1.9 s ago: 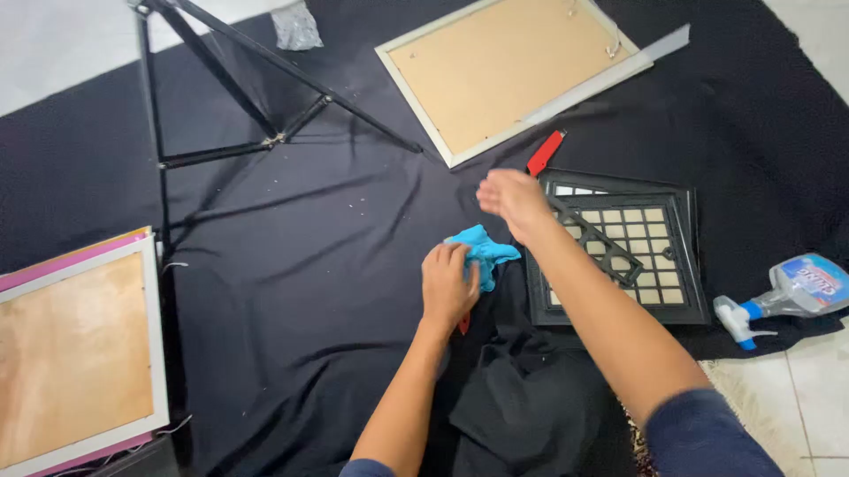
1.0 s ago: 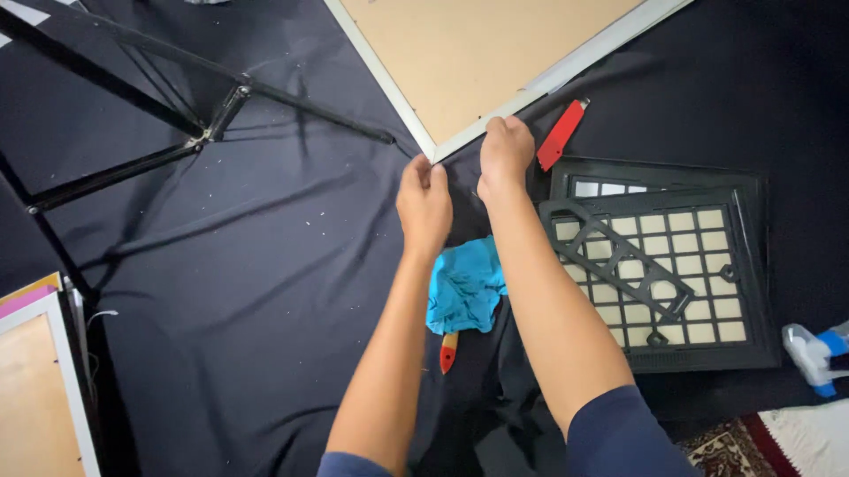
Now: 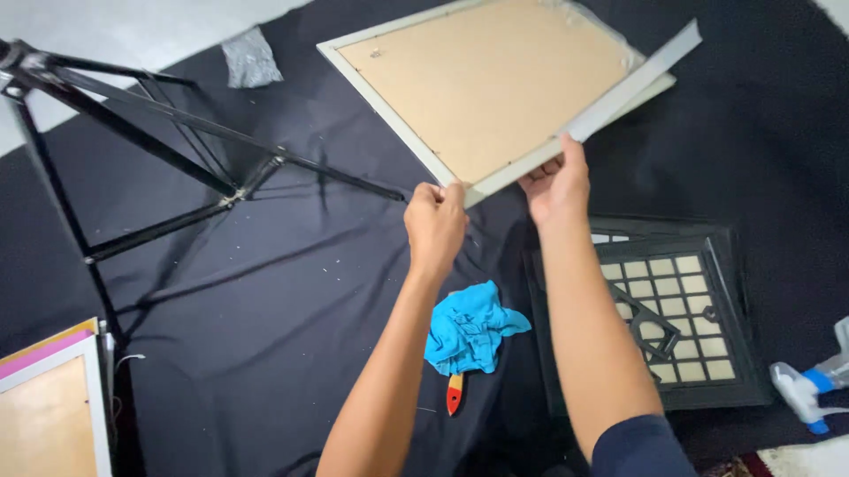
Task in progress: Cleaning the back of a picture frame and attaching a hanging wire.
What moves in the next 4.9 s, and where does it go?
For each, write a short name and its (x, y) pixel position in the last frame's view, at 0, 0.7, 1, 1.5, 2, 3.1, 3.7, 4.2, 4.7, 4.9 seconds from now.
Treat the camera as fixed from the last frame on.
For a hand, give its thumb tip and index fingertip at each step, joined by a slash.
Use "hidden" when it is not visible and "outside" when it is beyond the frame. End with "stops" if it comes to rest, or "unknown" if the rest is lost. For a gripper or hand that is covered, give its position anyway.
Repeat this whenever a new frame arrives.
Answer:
white picture frame with tan backing: (494, 87) (480, 158) (491, 282) (361, 430) (380, 416) (342, 414) (333, 379) (338, 358) (341, 347) (341, 352)
blue cleaning cloth: (471, 330) (471, 330) hidden hidden hidden (514, 309) (534, 267) (469, 333) (358, 442) (365, 406)
paintbrush with red-tipped handle: (455, 392) (455, 392) hidden hidden hidden hidden hidden (452, 263) hidden hidden
long grey plastic strip: (633, 82) (638, 142) (710, 224) (522, 345) (521, 325) (449, 252) stops
left hand: (457, 189)/(453, 200) (441, 282)/(435, 308) outside outside outside outside outside outside/(306, 471) (315, 466)/(324, 457) (314, 473)/(322, 466)
right hand: (568, 132)/(557, 141) (582, 182)/(575, 175) (593, 318)/(586, 294) (411, 473)/(414, 432) (427, 452)/(432, 410) (474, 359)/(477, 364) (542, 279)/(564, 263) (483, 346)/(485, 305) (412, 418)/(380, 377) (414, 396)/(394, 351)

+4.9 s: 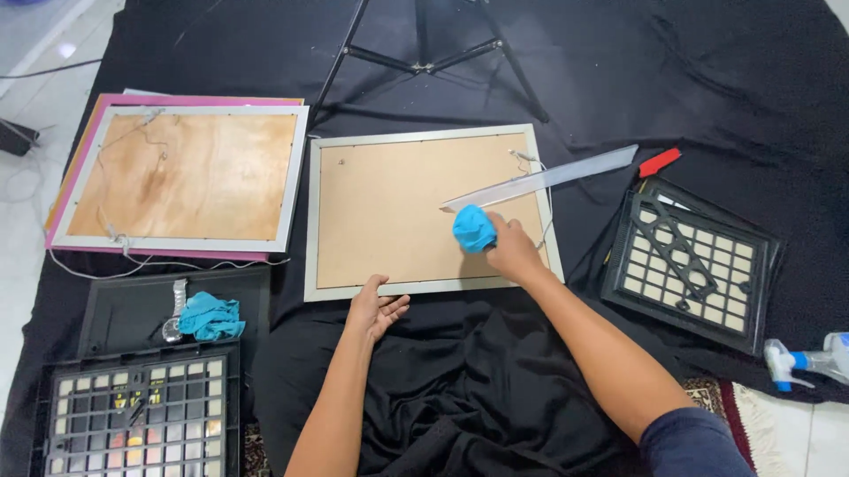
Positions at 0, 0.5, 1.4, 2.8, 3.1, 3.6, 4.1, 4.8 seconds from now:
blue cleaning cloth: (472, 228) (446, 237) (373, 248) (521, 158) (521, 158) (497, 187) (661, 203) (646, 214)
paintbrush with red-tipped handle: hidden hidden (457, 267) (531, 142) (533, 142) (501, 161) (588, 149) (529, 198)
long grey plastic strip: (541, 179) (541, 179) (541, 179) (602, 183) (630, 180) (627, 195) stops
left hand: (387, 276)/(377, 287) (406, 278)/(406, 286) (379, 264)/(375, 261) (542, 225)/(545, 228) (639, 276)/(647, 236) (483, 214)/(476, 207) (582, 234)/(550, 193) (338, 268)/(320, 265)
right hand: (494, 249)/(490, 216) (476, 265)/(461, 223) (470, 277)/(455, 255) (525, 161)/(523, 168) (527, 167)/(522, 174) (507, 185)/(506, 194) (574, 183)/(572, 169) (505, 211)/(521, 199)

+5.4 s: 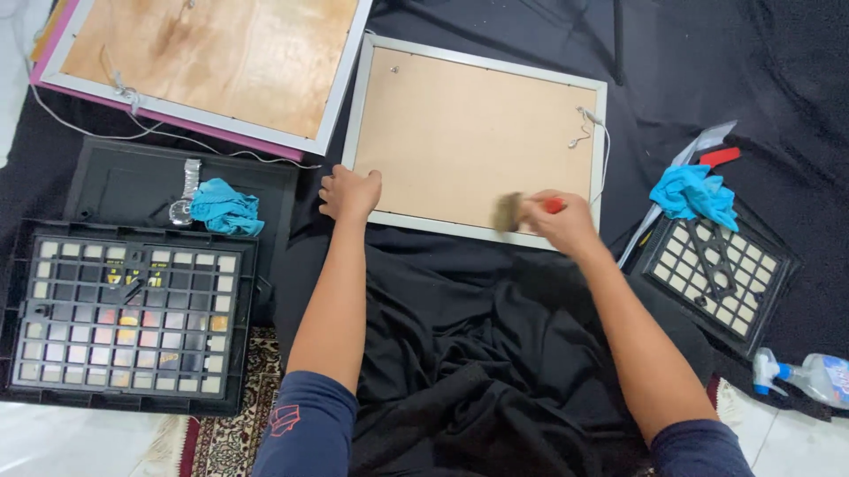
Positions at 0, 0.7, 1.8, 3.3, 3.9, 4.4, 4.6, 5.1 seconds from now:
white picture frame with tan backing: (475, 139) (464, 138) (436, 118) (456, 125) (451, 139) (469, 139) (471, 139) (459, 142)
paintbrush with red-tipped handle: (524, 209) (525, 214) (384, 79) (396, 48) (607, 155) (411, 157) (402, 161) (595, 201)
left hand: (369, 175)/(342, 173) (367, 139)/(346, 144) (374, 130)/(376, 132) (380, 138)/(383, 140) (378, 143)/(378, 141) (374, 141)/(374, 141) stops
right hand: (529, 204)/(531, 201) (518, 212)/(527, 215) (388, 68)/(388, 75) (395, 49)/(398, 59) (616, 138)/(620, 144) (411, 160)/(412, 163) (400, 149)/(407, 153) (593, 191)/(594, 197)

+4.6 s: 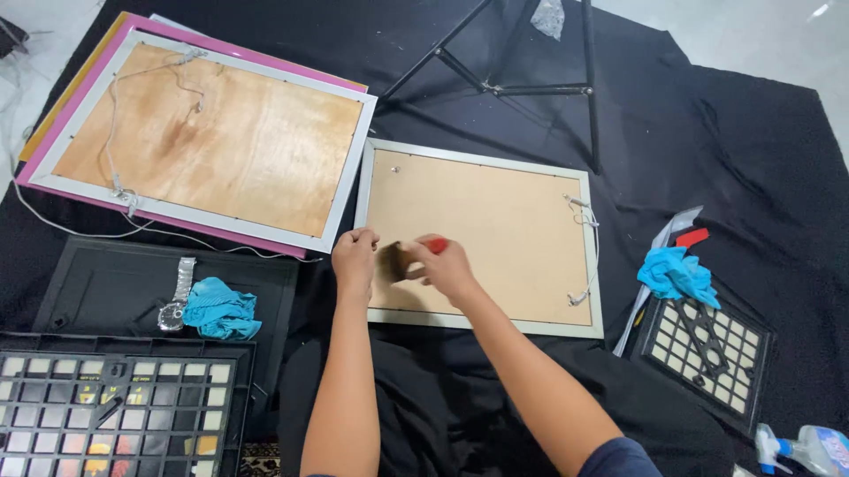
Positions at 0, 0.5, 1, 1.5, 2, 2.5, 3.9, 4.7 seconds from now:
white picture frame with tan backing: (478, 236) (468, 236) (470, 235) (469, 245) (478, 249) (453, 250) (451, 269) (451, 269)
paintbrush with red-tipped handle: (411, 256) (585, 286) (396, 310) (615, 284) (599, 310) (583, 304) (571, 319) (571, 319)
white hanging wire: (596, 248) (596, 248) (596, 248) (596, 248) (596, 248) (596, 248) (596, 248) (559, 301)
left hand: (376, 236)/(374, 235) (375, 238)/(373, 238) (372, 240)/(369, 239) (374, 260)/(349, 258) (371, 283)/(332, 282) (370, 286)/(328, 283) (537, 407)/(520, 386) (544, 350)/(533, 328)
right hand: (412, 245)/(415, 248) (583, 277)/(583, 283) (396, 314)/(395, 311) (598, 281)/(600, 278) (590, 303)/(587, 306) (578, 310)/(572, 308) (596, 343)/(585, 334) (586, 329)/(569, 318)

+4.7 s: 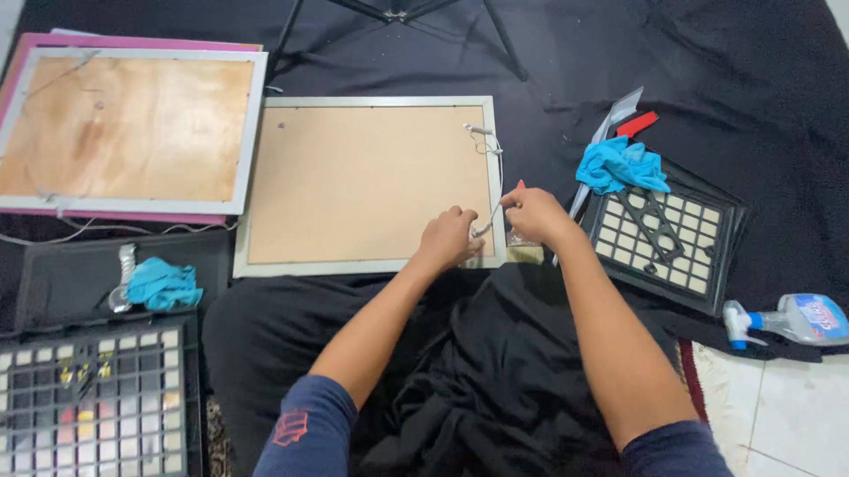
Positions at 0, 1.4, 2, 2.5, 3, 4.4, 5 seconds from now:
white hanging wire: (499, 186) (492, 181) (488, 181) (488, 183) (486, 180) stops
left hand: (479, 240)/(472, 219) (469, 228)/(470, 227) (466, 229)/(469, 226) (477, 240)/(468, 233) (475, 240)/(468, 239) (476, 242)/(463, 240) (467, 235)/(463, 233)
right hand: (515, 211)/(503, 202) (490, 223)/(493, 228) (488, 225)/(493, 235) (487, 223)/(495, 234) (485, 220)/(488, 226) (480, 227)/(486, 233) (488, 225)/(480, 230)

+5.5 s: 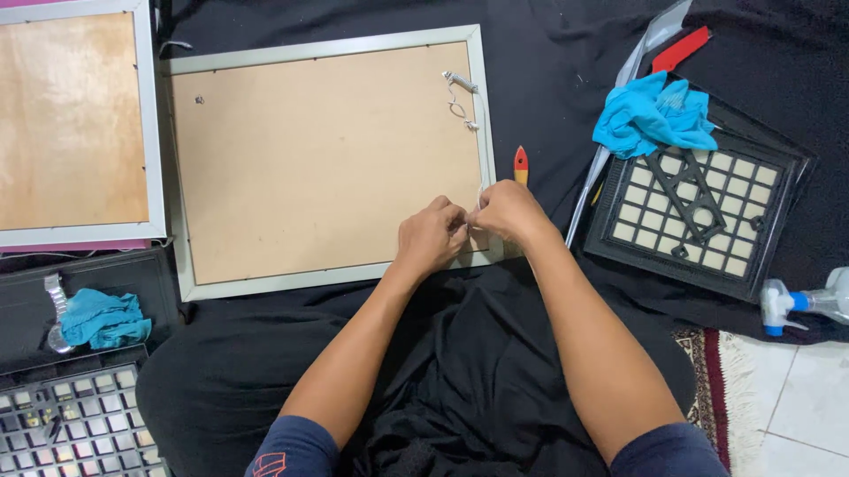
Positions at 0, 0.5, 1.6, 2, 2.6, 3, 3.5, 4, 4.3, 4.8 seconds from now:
left hand: (463, 230)/(462, 224) (460, 227)/(454, 221) (458, 230)/(452, 222) (459, 231)/(452, 222) (457, 226)/(443, 230) (458, 218)/(444, 232) (455, 223)/(449, 216) (461, 228)/(453, 225) (462, 229)/(454, 229) (458, 226)/(452, 220)
right hand: (478, 218)/(483, 223) (466, 211)/(472, 223) (475, 234)/(466, 228) (477, 232)/(464, 227) (477, 232)/(467, 224) (475, 231)/(464, 221) (477, 215)/(475, 215) stops

